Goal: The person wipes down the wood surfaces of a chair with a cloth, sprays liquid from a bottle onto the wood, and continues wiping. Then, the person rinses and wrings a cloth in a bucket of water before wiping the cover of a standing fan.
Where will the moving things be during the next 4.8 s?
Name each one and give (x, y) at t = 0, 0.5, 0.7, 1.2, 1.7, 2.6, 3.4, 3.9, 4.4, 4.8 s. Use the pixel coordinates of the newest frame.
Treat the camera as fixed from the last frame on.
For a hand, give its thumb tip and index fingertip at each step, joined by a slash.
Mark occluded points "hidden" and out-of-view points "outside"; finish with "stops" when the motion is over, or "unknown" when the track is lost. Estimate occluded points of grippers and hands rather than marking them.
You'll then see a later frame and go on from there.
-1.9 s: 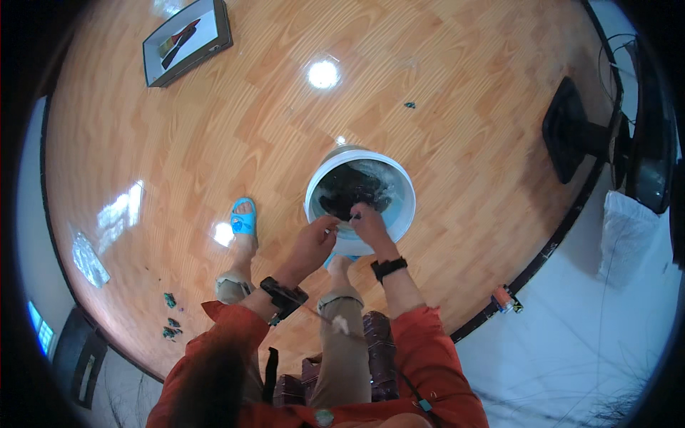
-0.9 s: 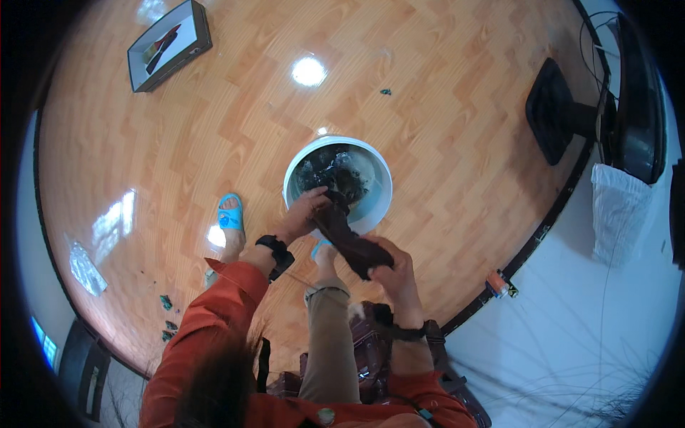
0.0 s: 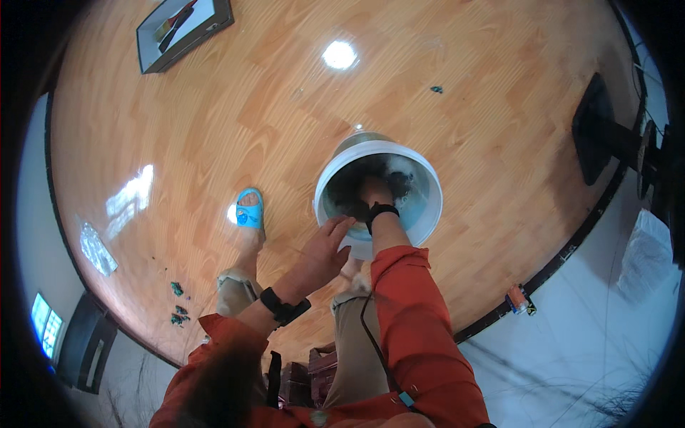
dark brown cloth: (359, 187) (378, 243) (372, 212) (361, 187) (359, 220) (364, 232) (373, 216) (350, 238) (372, 253) (379, 256)
left hand: (347, 247)/(354, 217) (360, 240)/(370, 227) (350, 233)/(353, 219) (340, 238)/(340, 221) (353, 194)/(354, 199) (376, 233)/(369, 223) (381, 238)/(376, 191) (345, 200)/(350, 196) (354, 222)/(368, 217) (378, 248)/(379, 232)
right hand: (360, 179)/(360, 174) (391, 291)/(397, 277) (393, 247)/(391, 234) (368, 177)/(367, 169) (373, 277)/(372, 278) (380, 202)/(377, 192) (385, 190)/(369, 186) (347, 280)/(381, 229) (394, 258)/(393, 241) (403, 235)/(376, 229)

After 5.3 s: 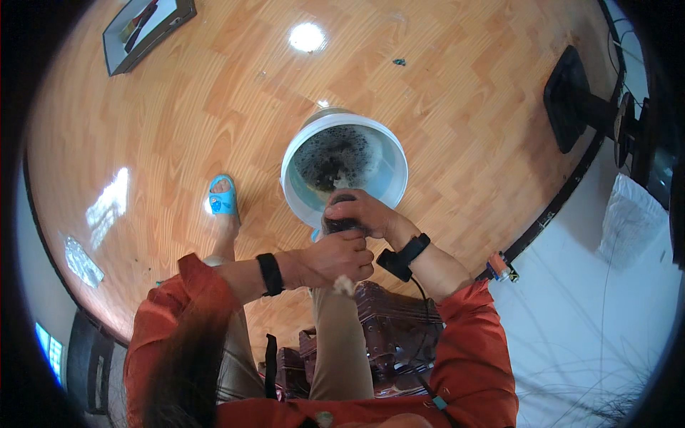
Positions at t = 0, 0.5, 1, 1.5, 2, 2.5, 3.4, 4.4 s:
dark brown cloth: (340, 219) (335, 206) (332, 212) (301, 229) hidden hidden hidden (157, 350)
white and green plastic bucket: (344, 169) (344, 169) (344, 169) (344, 169) (342, 170) (367, 163) (213, 150) (82, 219)
left hand: (352, 272)/(362, 266) (359, 233)/(362, 227) (365, 233)/(365, 225) (352, 220)/(342, 225) (297, 195)/(295, 187) (322, 199)/(319, 184) (223, 354)/(226, 351) (145, 334)/(153, 337)
right hand: (331, 204)/(328, 206) (324, 204)/(328, 196) (315, 206)/(319, 201) (423, 137)/(421, 132) (374, 223)/(369, 226) (386, 217)/(386, 218) (217, 124)/(220, 119) (76, 217)/(77, 217)

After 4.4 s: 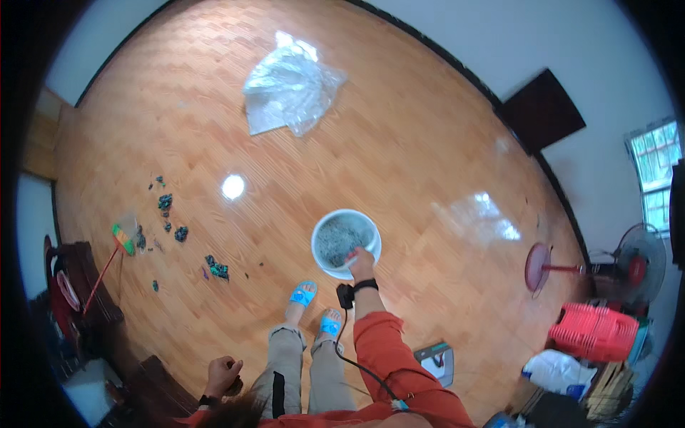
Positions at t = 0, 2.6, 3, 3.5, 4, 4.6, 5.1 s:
dark brown cloth: (233, 385) (450, 363) (516, 377) (571, 354) (593, 351) (604, 337) (609, 325)
white and green plastic bucket: (346, 243) (334, 230) stops
shallow cardboard box with brush and scraper: (436, 364) (444, 369) (478, 399) (541, 413) (581, 387) (600, 343) (607, 329)
left hand: (238, 362)/(234, 367) (451, 372)/(448, 355) (518, 386)/(511, 371) (573, 359)/(568, 350) (594, 356)/(590, 349) (605, 343)/(603, 334) (610, 331)/(607, 324)
right hand: (356, 244)/(355, 245) (404, 357)/(404, 357) (429, 397)/(426, 396) (497, 423)/(491, 423) (546, 402)/(543, 403) (577, 360)/(574, 362) (589, 347)/(585, 348)

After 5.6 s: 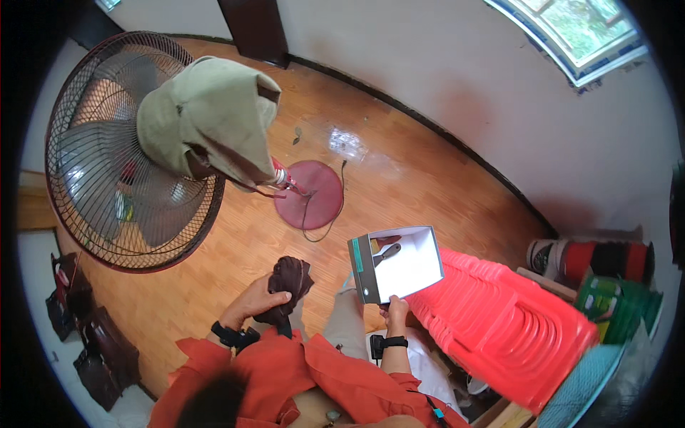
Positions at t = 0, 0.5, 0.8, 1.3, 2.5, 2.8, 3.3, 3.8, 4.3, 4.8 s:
dark brown cloth: (287, 287) (318, 295) (317, 286) (302, 293) (281, 306) (304, 292) (335, 285) (348, 292) (361, 234) (289, 205)
shallow cardboard box with brush and scraper: (395, 264) (403, 243) (404, 238) (396, 235) stops
black fan power cord: (317, 238) (317, 238) (317, 238) (317, 238) (341, 240) (316, 230) (315, 211) (310, 241) (331, 263) (340, 268)
left hand: (290, 294)/(294, 277) (319, 304)/(317, 296) (323, 286)/(320, 286) (304, 299)/(302, 294) (272, 315)/(273, 292) (317, 309)/(290, 279) (292, 273)/(315, 271) (307, 263)/(314, 265) (320, 289)/(324, 292) (333, 305)/(335, 306)
right hand: (392, 292)/(387, 294) (396, 272)/(397, 269) (394, 261)/(393, 261) (312, 204)/(311, 193) (336, 254)/(331, 248) (325, 273)/(313, 261) (349, 279)/(340, 263) (389, 284)/(380, 261) (375, 222)/(360, 219) (290, 193)/(290, 193)

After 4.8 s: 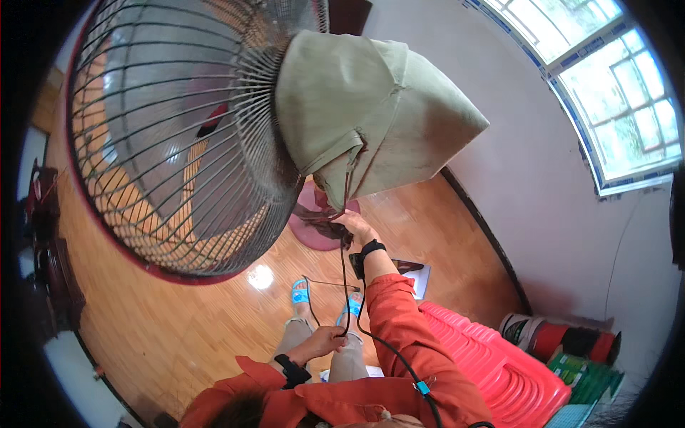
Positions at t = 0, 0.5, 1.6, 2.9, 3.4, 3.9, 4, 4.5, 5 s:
dark brown cloth: (326, 225) (338, 276) (439, 407) (477, 329) (482, 367) (403, 325) (403, 295) (460, 285) (393, 321)
black fan power cord: (347, 300) (344, 246) (385, 322) (352, 280) (377, 266) (331, 315) (425, 305) (306, 252) (274, 285)
left hand: (346, 338)/(346, 339) (326, 305)/(328, 308) (353, 259)/(344, 254) (248, 340)/(250, 329) (387, 325)/(388, 326) (434, 371)/(421, 363) (423, 380)/(406, 371) (250, 346)/(266, 326) (335, 338)/(334, 286)
right hand: (332, 213)/(330, 212) (346, 283)/(344, 278) (451, 416)/(458, 412) (491, 328)/(496, 324) (494, 369)/(489, 357) (487, 320)/(474, 313) (496, 287)/(485, 281) (481, 276)/(480, 274) (392, 327)/(383, 315)

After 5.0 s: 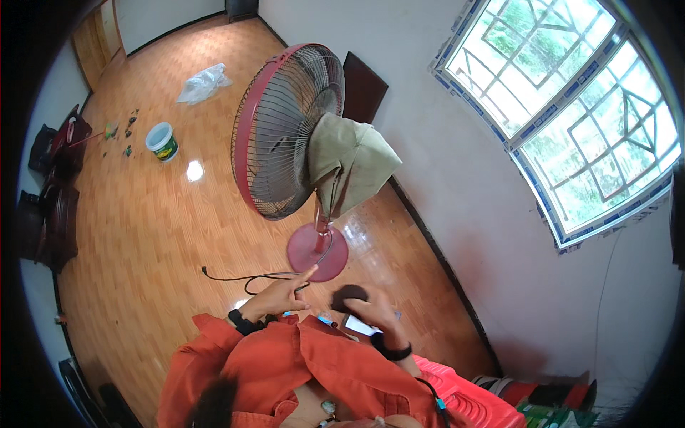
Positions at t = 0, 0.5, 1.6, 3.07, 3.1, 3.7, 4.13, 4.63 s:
dark brown cloth: (349, 297) (265, 281) (286, 293) (296, 299) (298, 301) (291, 298) stops
black fan power cord: (268, 277) (305, 268) (297, 275) (278, 285) (276, 287) (279, 287) (275, 285) (293, 282)
pale green fabric cover with straps: (350, 160) (351, 164) (498, 225) (447, 286) (446, 286) (382, 141) (369, 178) (377, 227)
left hand: (305, 305)/(314, 266) (268, 290)/(271, 278) (277, 303)/(285, 289) (283, 308)/(291, 297) (285, 308)/(294, 297) (284, 307)/(288, 296) (278, 305)/(279, 296) (278, 308)/(280, 296)
right hand: (347, 300)/(343, 293) (364, 188)/(362, 188) (544, 219)/(540, 209) (492, 290)/(488, 283) (492, 287)/(488, 280) (351, 151)/(354, 126) (351, 127)/(355, 128) (411, 189)/(410, 194)

